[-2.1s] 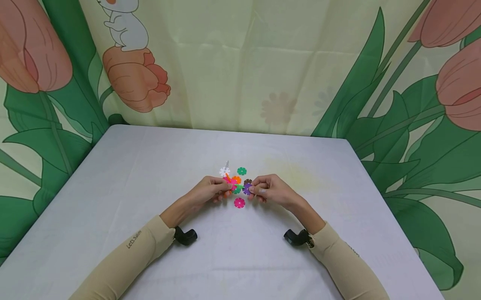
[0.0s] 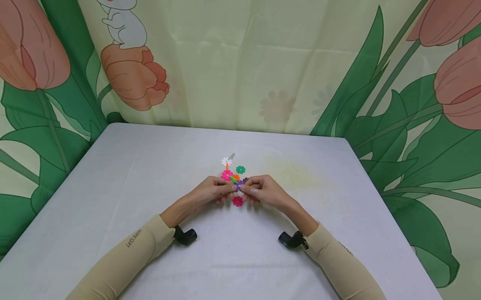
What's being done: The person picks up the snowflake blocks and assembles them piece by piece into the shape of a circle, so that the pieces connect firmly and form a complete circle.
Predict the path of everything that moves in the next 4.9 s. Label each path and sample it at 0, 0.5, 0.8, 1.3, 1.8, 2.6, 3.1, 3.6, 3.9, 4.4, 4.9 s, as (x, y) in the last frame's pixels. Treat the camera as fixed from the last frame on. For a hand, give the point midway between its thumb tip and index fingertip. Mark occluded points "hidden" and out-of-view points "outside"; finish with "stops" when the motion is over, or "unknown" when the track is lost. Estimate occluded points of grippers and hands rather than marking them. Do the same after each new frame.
brown snowflake block: (246, 180) (246, 180) (246, 180) (248, 181) (251, 183) (255, 186) (255, 186) (250, 184) (246, 185) (244, 186) (243, 183)
right hand: (244, 192) (255, 184) (252, 182) (251, 184) (252, 184) (259, 186) (260, 187) (254, 185) (249, 187) stops

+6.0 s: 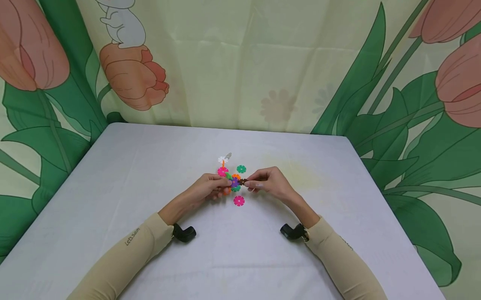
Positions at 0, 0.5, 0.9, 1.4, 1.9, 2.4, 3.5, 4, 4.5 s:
right hand: (248, 185) (248, 186) (247, 187) (245, 184) (242, 188) (242, 202) (245, 204) (248, 201) (245, 197)

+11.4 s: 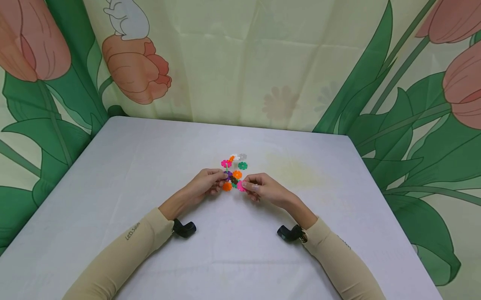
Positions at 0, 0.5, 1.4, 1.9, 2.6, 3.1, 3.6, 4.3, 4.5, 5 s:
multicolored snowflake block chain: (230, 160) (233, 162) (233, 159) (236, 157) (233, 150) (232, 151) (232, 152) (231, 155) stops
purple snowflake block: (228, 175) (230, 178) (230, 176) (228, 172) (222, 163) (222, 164) stops
brown snowflake block: (234, 180) (236, 184) (236, 181) (234, 178) (226, 170) stops
pink snowflake block: (242, 186) (242, 190) (241, 188) (237, 186) (229, 176) stops
left hand: (229, 179) (230, 183) (232, 182) (238, 193) (230, 183) stops

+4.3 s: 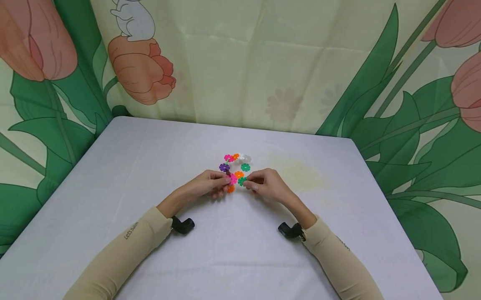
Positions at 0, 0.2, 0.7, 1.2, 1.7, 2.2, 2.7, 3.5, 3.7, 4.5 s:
right hand: (246, 186) (245, 186) (244, 187) (243, 187) (243, 187) (242, 187) (241, 189) (242, 189) (246, 186) (254, 172)

